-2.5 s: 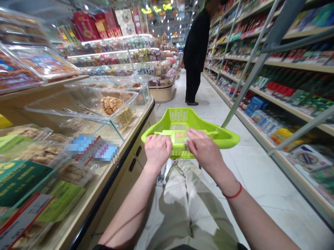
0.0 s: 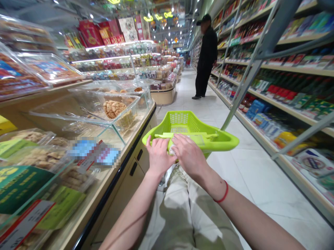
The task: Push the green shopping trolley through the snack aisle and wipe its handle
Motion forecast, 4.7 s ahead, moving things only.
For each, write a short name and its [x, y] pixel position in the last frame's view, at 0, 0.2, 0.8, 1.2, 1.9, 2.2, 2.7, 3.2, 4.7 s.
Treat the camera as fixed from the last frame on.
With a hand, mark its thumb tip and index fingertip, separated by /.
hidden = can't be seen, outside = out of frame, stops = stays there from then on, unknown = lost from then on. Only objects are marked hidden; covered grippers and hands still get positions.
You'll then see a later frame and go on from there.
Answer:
small white wipe: [172, 149] [171, 144] [174, 149] [173, 133] [178, 139] [179, 137] [186, 140] [192, 143] [186, 138]
left hand: [172, 148]/[172, 142] [175, 148]/[171, 143] [174, 148]/[171, 143] [179, 149]/[171, 142] [181, 149]/[171, 141] [184, 150]/[171, 141] [182, 150]/[170, 141] [183, 150]/[171, 141] [180, 149]/[170, 141]
right hand: [174, 145]/[171, 139] [173, 140]/[170, 138] [174, 145]/[171, 138] [174, 132]/[174, 136] [179, 137]/[176, 135] [181, 134]/[179, 132] [188, 138]/[184, 132] [194, 142]/[188, 135] [187, 135]/[184, 130]

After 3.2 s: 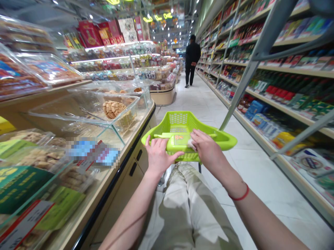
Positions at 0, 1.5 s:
small white wipe: [191, 143] [185, 138]
right hand: [193, 142]/[188, 135] [186, 136]/[183, 131]

